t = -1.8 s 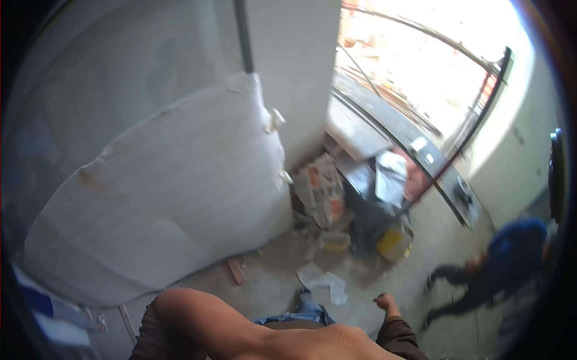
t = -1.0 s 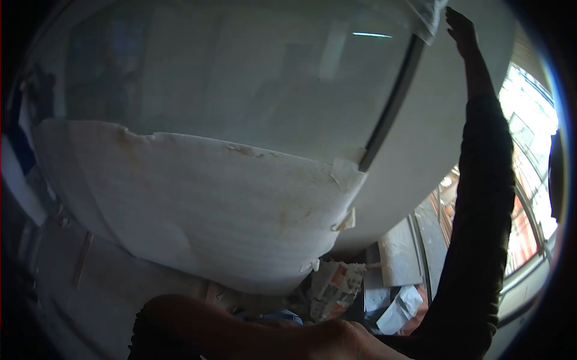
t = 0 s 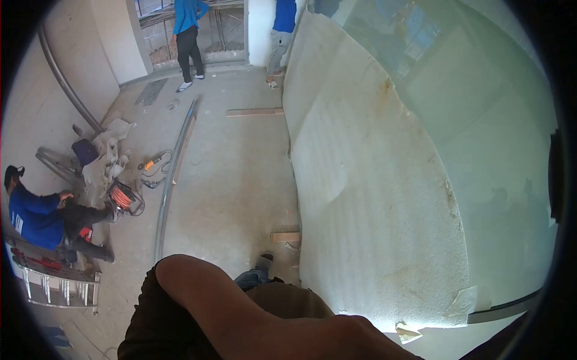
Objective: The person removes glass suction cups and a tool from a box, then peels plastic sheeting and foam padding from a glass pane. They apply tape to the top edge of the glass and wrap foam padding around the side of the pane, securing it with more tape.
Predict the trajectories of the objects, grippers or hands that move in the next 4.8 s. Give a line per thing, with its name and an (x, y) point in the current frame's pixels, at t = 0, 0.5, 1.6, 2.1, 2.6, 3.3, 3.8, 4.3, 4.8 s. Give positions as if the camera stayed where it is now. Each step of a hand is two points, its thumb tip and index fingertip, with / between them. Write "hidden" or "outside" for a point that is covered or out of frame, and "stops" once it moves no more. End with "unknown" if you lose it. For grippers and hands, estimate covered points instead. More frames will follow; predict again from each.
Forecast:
clear plastic sheeting: hidden hidden hidden hidden hidden hidden hidden (543, 188) (517, 191)

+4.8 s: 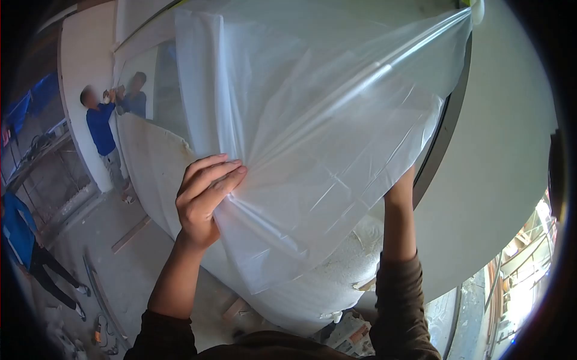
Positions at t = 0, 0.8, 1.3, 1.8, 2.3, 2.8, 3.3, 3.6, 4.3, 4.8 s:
clear plastic sheeting: (298, 135) (276, 139) (262, 215) (235, 247) (245, 257) (267, 211) (296, 203) (304, 200) (267, 217) (279, 220)
left hand: (237, 185)/(242, 168) (194, 154)/(207, 145) (178, 219)/(182, 217) (176, 268)/(179, 271) (185, 289)/(184, 295) (199, 295)/(197, 299) (306, 272)/(304, 237) (316, 275)/(320, 255) (250, 325)/(248, 321) (250, 339)/(248, 336)
right hand: (375, 138)/(383, 119) (246, 276)/(229, 265) (240, 266)/(237, 266) (220, 257)/(223, 251) (270, 237)/(267, 232) (306, 260)/(304, 258) (313, 298)/(312, 292) (315, 302)/(314, 295) (272, 301)/(275, 289) (287, 322)/(289, 319)

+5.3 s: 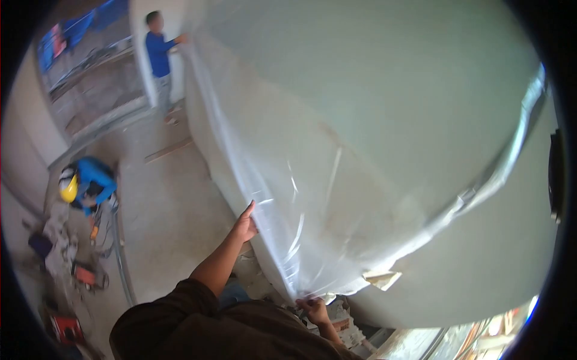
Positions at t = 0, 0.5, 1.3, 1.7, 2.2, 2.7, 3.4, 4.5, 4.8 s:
clear plastic sheeting: (352, 144) (297, 139) (337, 136) (346, 105) (326, 121) (325, 143) (289, 187) (317, 207) (321, 215)
left hand: (254, 204)/(260, 207) (212, 228)/(222, 227) (218, 269)/(222, 268) (232, 259)/(233, 249) (256, 264)/(256, 251) (210, 290)/(211, 278) (197, 317)/(198, 314) (240, 273)/(236, 261) (234, 262)/(228, 249)
right hand: (299, 301)/(302, 295) (304, 278)/(330, 250) (262, 265)/(267, 255) (287, 288)/(289, 293) (305, 288)/(324, 276) (305, 284)/(308, 285) (329, 280)/(328, 279) (314, 283)/(314, 287) (320, 284)/(319, 289)

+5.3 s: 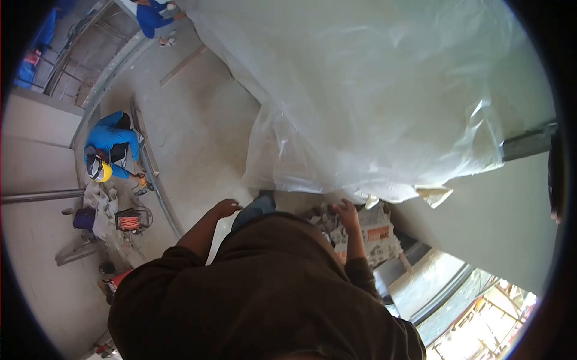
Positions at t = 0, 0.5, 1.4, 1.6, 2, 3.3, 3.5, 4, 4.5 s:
clear plastic sheeting: (361, 90) (360, 70) outside outside (433, 17) outside stops
left hand: (243, 208)/(238, 205) (316, 168)/(319, 141) (471, 181)/(498, 159) (468, 177)/(494, 155) (468, 175)/(497, 154) (275, 226)/(280, 215) (238, 293)/(265, 276) outside/(150, 348) outside
right hand: (334, 203)/(342, 200) (354, 177)/(349, 183) (367, 191)/(363, 195) (361, 191)/(356, 195) (334, 204)/(333, 207) (364, 279)/(348, 261) (351, 327)/(332, 325) outside/(361, 344) outside

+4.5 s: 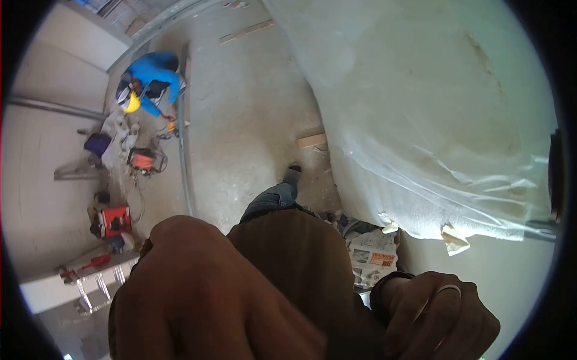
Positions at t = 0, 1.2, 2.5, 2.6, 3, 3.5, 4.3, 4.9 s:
left hand: outside (53, 153)/(65, 109) (47, 103)/(48, 76) (47, 101)/(47, 76) (47, 106)/(46, 83) (45, 134)/(51, 102) (45, 226)/(51, 154) outside/(70, 314)
right hand: outside (229, 136)/(231, 126) (334, 160)/(343, 159) (337, 158)/(346, 159) (290, 145)/(299, 142) (296, 157)/(305, 157) (278, 130)/(281, 128) (228, 159)/(228, 155)

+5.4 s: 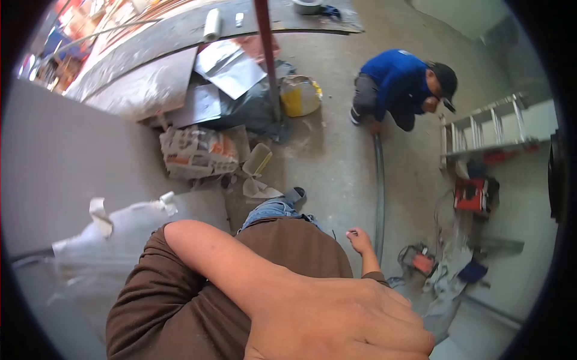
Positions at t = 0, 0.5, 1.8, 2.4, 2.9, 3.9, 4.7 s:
silver duct tape roll: (307, 5) (307, 5) (297, 35) (352, 47) (276, 69) (243, 97) (247, 102)
dark blue cloth strip: (330, 12) (330, 12) (294, 75) (322, 22) (309, 15) stops
left hand: outside (267, 167)/(308, 144) (295, 62)/(287, 52) outside (283, 71)/(275, 69) (252, 121)/(252, 101) (256, 125)/(255, 105)
right hand: (346, 234)/(349, 232) (348, 162)/(352, 160) (308, 40)/(300, 36) (360, 51)/(354, 50) (301, 81)/(290, 68) (252, 71)/(247, 67) (256, 75)/(254, 72)

